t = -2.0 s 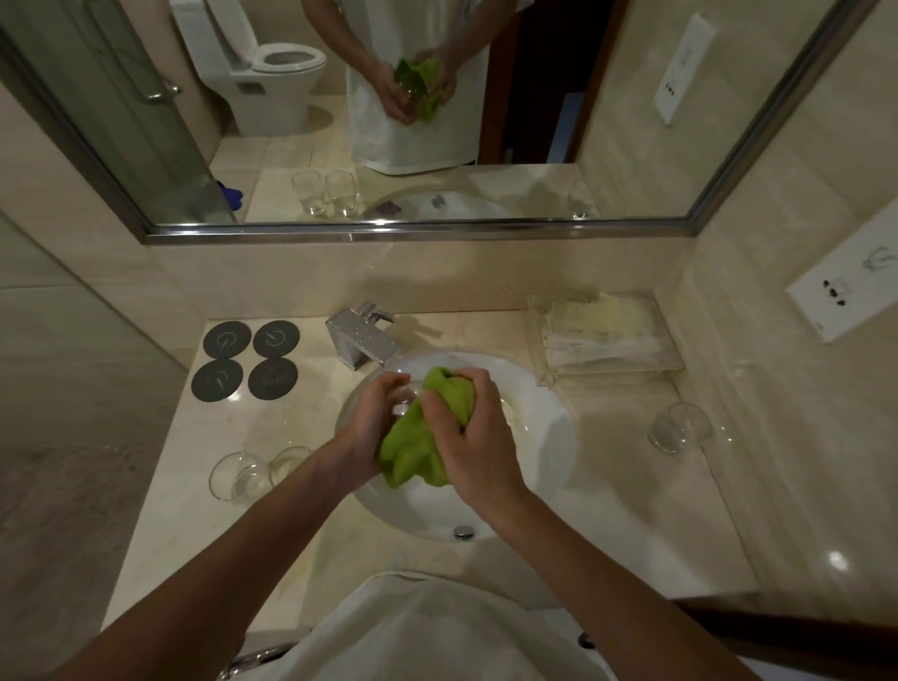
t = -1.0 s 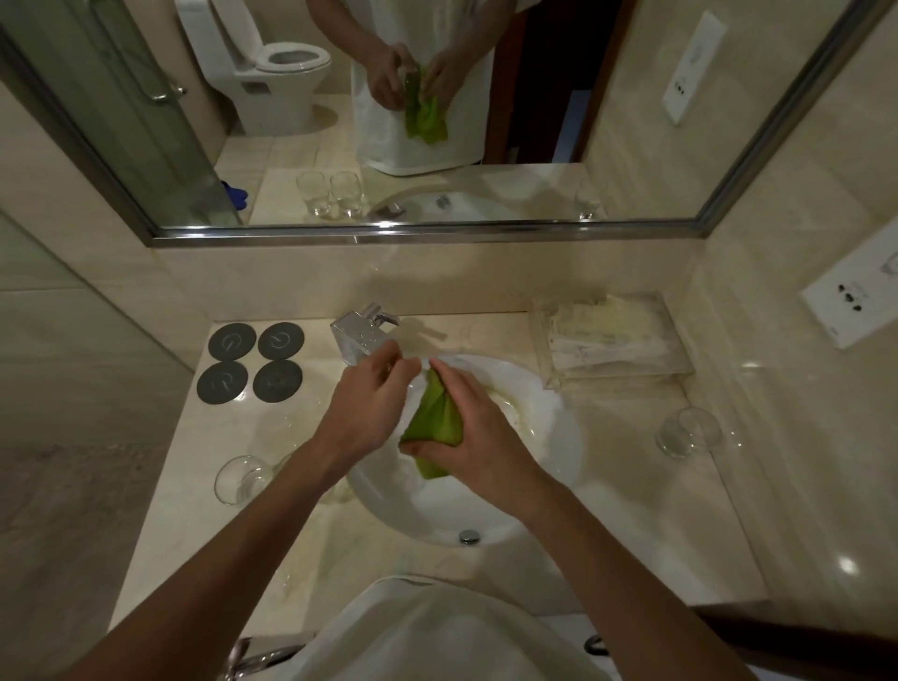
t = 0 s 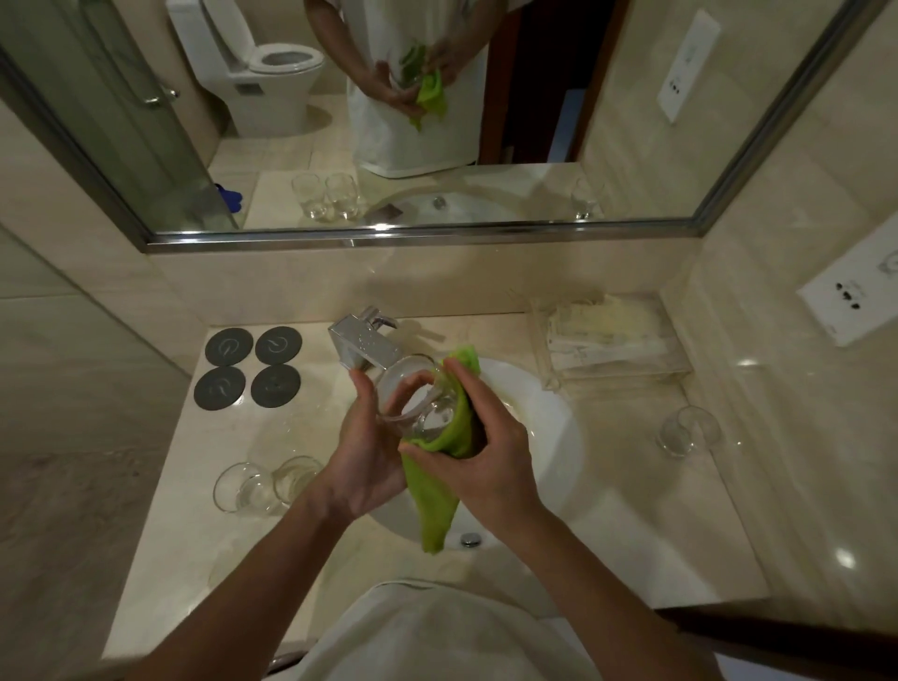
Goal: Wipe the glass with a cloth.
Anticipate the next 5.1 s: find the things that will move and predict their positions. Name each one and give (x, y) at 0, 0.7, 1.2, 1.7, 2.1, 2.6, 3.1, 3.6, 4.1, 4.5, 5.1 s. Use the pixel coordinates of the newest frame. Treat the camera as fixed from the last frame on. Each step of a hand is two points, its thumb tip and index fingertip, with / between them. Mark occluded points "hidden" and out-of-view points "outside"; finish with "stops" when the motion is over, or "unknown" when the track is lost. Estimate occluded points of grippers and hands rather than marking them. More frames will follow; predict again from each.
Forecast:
green cloth: (441, 456) (446, 435) (436, 468) (455, 478) (427, 434) (432, 478) (438, 441) (436, 434) (428, 450) (422, 472) (435, 431)
clear drinking glass: (418, 400) (422, 419) (422, 417) (422, 413) (422, 409) (422, 404) (420, 405) (418, 405) (416, 406) (413, 432) (407, 451)
left hand: (371, 359)/(443, 374) (406, 371)/(453, 393) (404, 388)/(429, 403) (411, 395)/(434, 409) (385, 382)/(418, 390) (408, 371)/(425, 391) (411, 360)/(425, 388) (417, 377)/(426, 403) (416, 375)/(429, 398) (404, 410)/(417, 428) (398, 427)/(418, 434)
right hand: (405, 445)/(450, 359) (408, 458)/(433, 359) (417, 409)/(414, 390) (440, 364)/(472, 379) (399, 454)/(428, 380) (426, 410)/(436, 397) (398, 456)/(439, 382) (399, 451)/(448, 385) (398, 433)/(446, 381) (439, 427)/(443, 409) (432, 433)/(428, 448)

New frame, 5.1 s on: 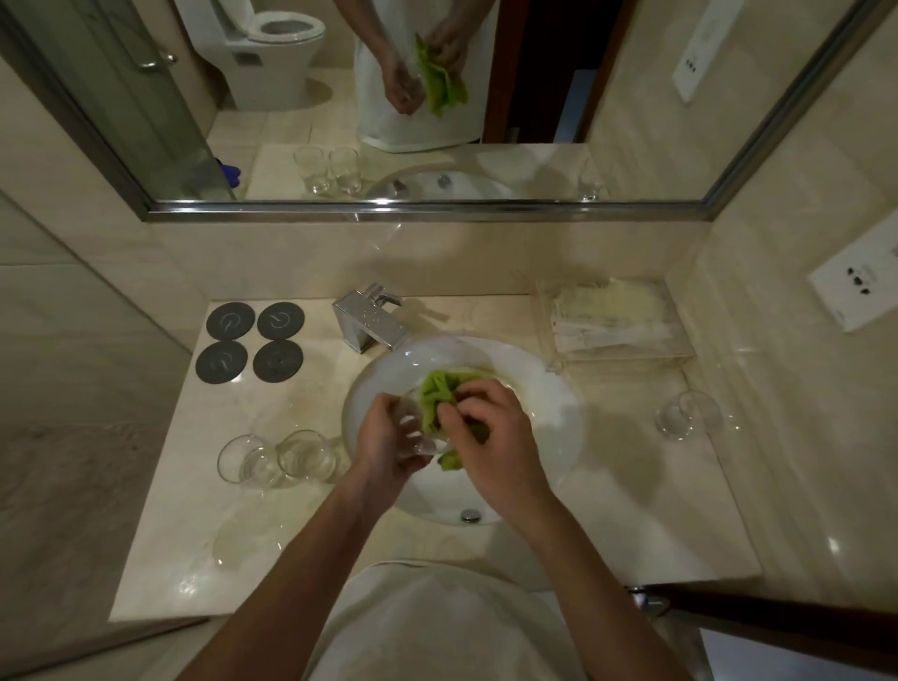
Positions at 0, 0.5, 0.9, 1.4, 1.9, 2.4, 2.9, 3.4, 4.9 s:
green cloth: (445, 404) (455, 441) (463, 431) (471, 441) (474, 440) (480, 423) (488, 452) (465, 430) (454, 457)
clear drinking glass: (414, 425) (415, 419) (424, 416) (430, 421) (451, 420) (466, 448) (450, 433) (441, 418) (431, 387)
left hand: (405, 402)/(425, 409) (396, 393)/(419, 396) (398, 390)/(424, 399) (401, 380)/(424, 396) (424, 371)/(443, 397) (440, 415)/(459, 457) (422, 397)/(437, 420) (418, 380)/(434, 401) (427, 367)/(409, 342)
right hand: (442, 406)/(437, 422) (428, 425)/(437, 406) (448, 408)/(472, 395) (437, 413)/(460, 397) (452, 437)/(468, 414) (490, 400)/(480, 376) (457, 417)/(461, 414) (471, 463)/(448, 411) (422, 429)/(405, 402)

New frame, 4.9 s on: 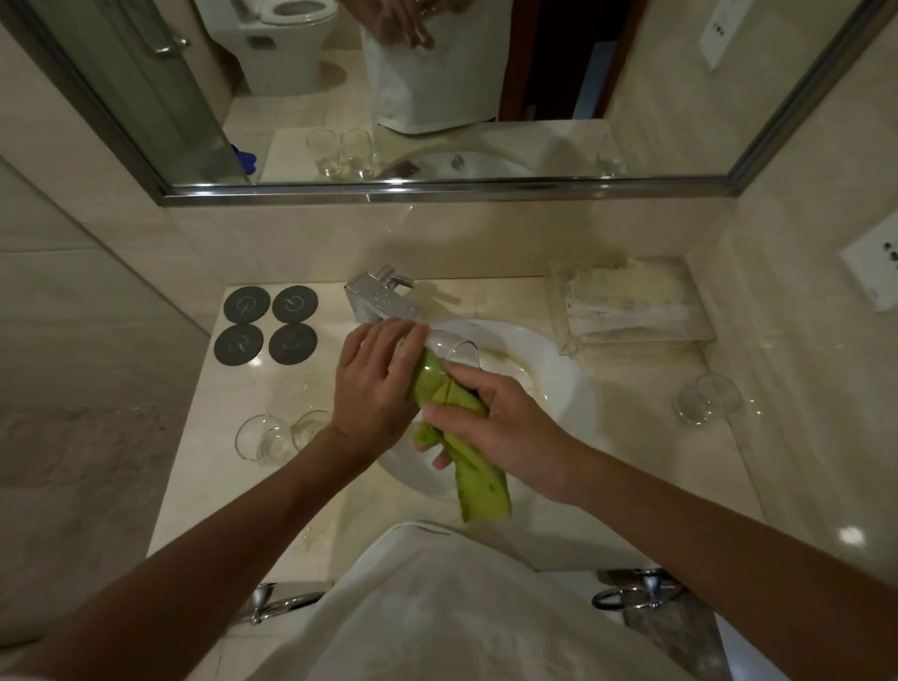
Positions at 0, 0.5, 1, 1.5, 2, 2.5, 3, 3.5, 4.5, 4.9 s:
green cloth: (462, 435) (474, 351) (457, 370) (474, 375) (458, 386) (445, 383) (447, 393) (555, 352) (847, 431) (818, 429)
clear drinking glass: (439, 366) (447, 370) (434, 372) (452, 372) (448, 379) (441, 378) (449, 389) (471, 365) (664, 397) (656, 395)
left hand: (436, 346)/(418, 321) (459, 391)/(433, 324) (454, 407)/(431, 332) (459, 410)/(439, 337) (454, 413)/(435, 338) (456, 407)/(433, 337) (450, 424)/(446, 352) (492, 402)/(467, 331) (670, 426)/(676, 376) (658, 426)/(666, 376)
right hand: (429, 407)/(413, 381) (503, 371)/(455, 374) (492, 395)/(450, 373) (473, 363)/(486, 354) (471, 386)/(440, 366) (463, 386)/(430, 345) (501, 396)/(440, 410) (578, 362)/(563, 333) (862, 427)/(879, 377) (853, 422)/(860, 392)

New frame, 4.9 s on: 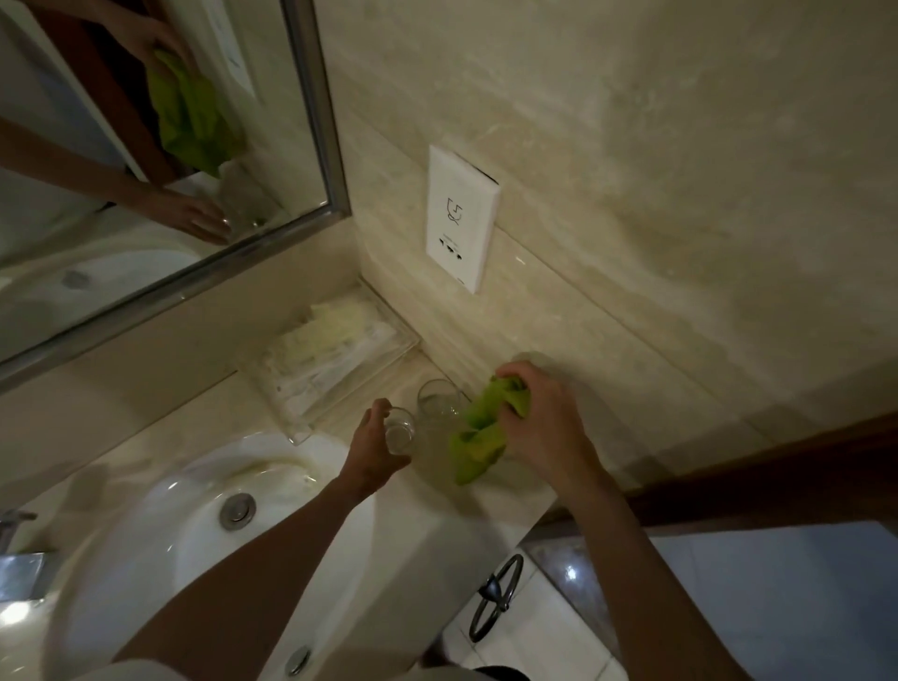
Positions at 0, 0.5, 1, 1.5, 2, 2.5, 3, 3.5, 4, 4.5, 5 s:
green cloth: (484, 425) (471, 443) (228, 533) outside outside outside outside outside (109, 669) outside outside
left hand: (410, 463)/(391, 411) (411, 456)/(389, 399) (236, 573)/(228, 529) outside outside outside outside outside (34, 652)/(85, 653) outside/(88, 614) outside/(36, 622)
right hand: (502, 404)/(493, 374) (488, 410)/(481, 389) (221, 493)/(221, 456) outside outside outside outside (60, 617)/(107, 648) (81, 582)/(122, 625) outside outside

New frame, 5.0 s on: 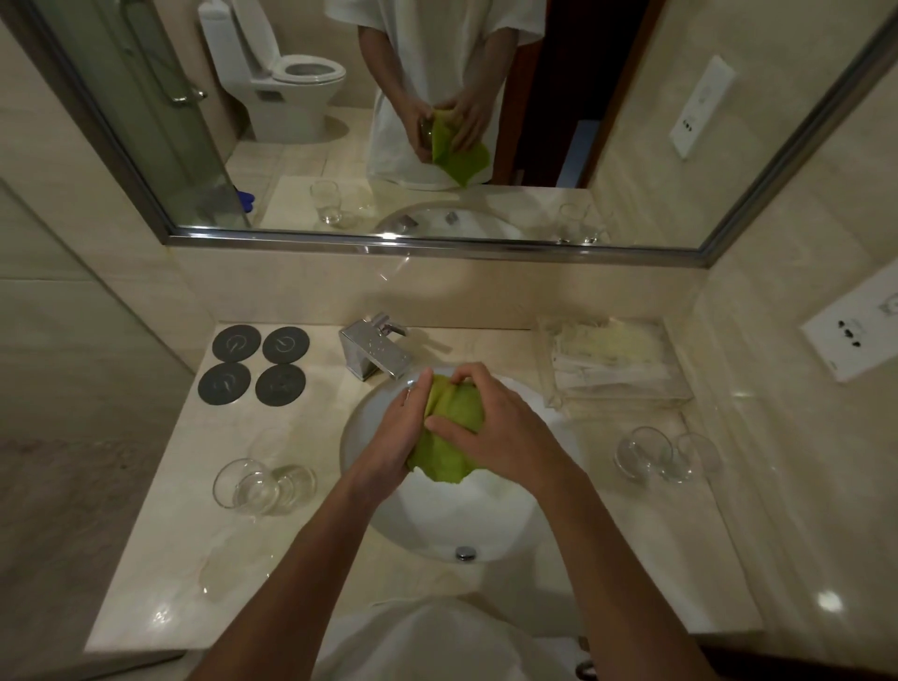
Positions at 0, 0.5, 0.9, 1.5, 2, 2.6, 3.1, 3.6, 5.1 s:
green cloth: (448, 428) (454, 428) (462, 444) (474, 422) (493, 472) (492, 448) (478, 434) (467, 448) (476, 461)
clear drinking glass: (431, 420) (429, 414) (432, 406) (440, 419) (453, 427) (454, 417) (462, 412) (460, 410) (464, 421)
left hand: (431, 368)/(457, 384) (448, 361)/(465, 377) (450, 375)/(457, 385) (443, 372)/(446, 412) (459, 384)/(458, 413) (444, 375)/(453, 406) (466, 374)/(482, 401) (439, 370)/(453, 391) (451, 403)/(465, 405)
right hand: (427, 419)/(447, 383) (437, 453)/(451, 394) (456, 410)/(462, 390) (466, 461)/(464, 413) (488, 418)/(498, 425) (493, 400)/(496, 412) (479, 397)/(481, 394) (443, 439)/(475, 387) (450, 465)/(490, 402)

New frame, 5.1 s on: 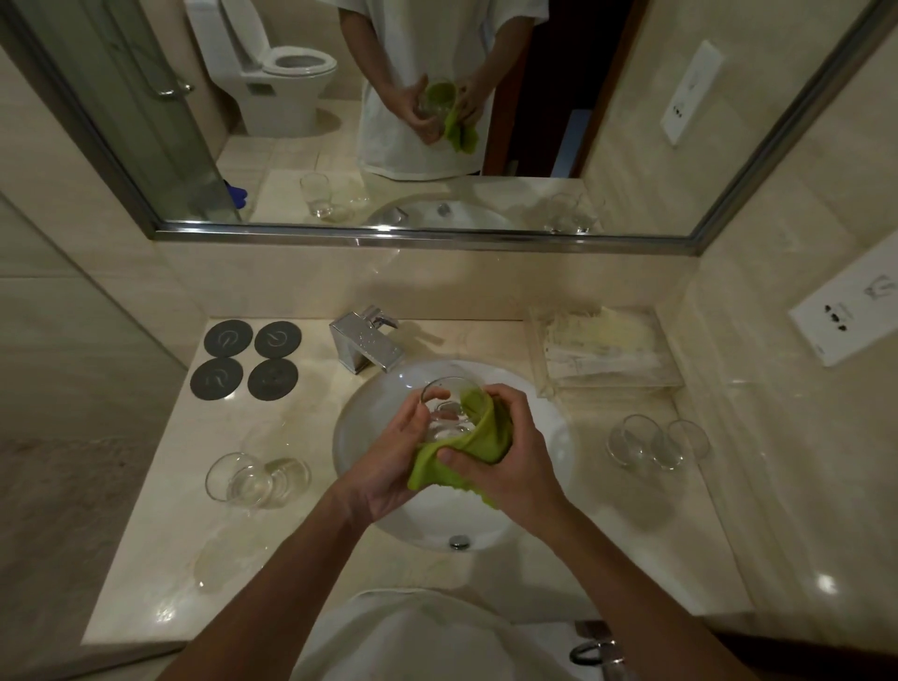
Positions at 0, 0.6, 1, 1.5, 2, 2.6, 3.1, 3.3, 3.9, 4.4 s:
green cloth: (463, 449) (456, 460) (458, 446) (446, 450) (460, 420) (455, 451) (454, 435) (459, 446) (451, 421) (451, 440)
clear drinking glass: (450, 410) (445, 435) (445, 421) (428, 415) (428, 436) (432, 422) (435, 409) (437, 404) (426, 410) (414, 436)
left hand: (436, 392)/(453, 395) (436, 394)/(467, 426) (433, 391)/(436, 412) (423, 388)/(428, 404) (422, 385)/(429, 413) (422, 392)/(425, 413) (424, 385)/(427, 408) (430, 373)/(433, 394) (424, 370)/(428, 392) (417, 394)/(430, 414)
right hand: (437, 454)/(477, 391) (428, 479)/(456, 385) (453, 408)/(465, 367) (425, 421)/(457, 394) (451, 439)/(446, 404) (421, 479)/(438, 396) (426, 461)/(443, 391) (437, 431)/(447, 382) (423, 458)/(438, 390) (437, 475)/(435, 427)

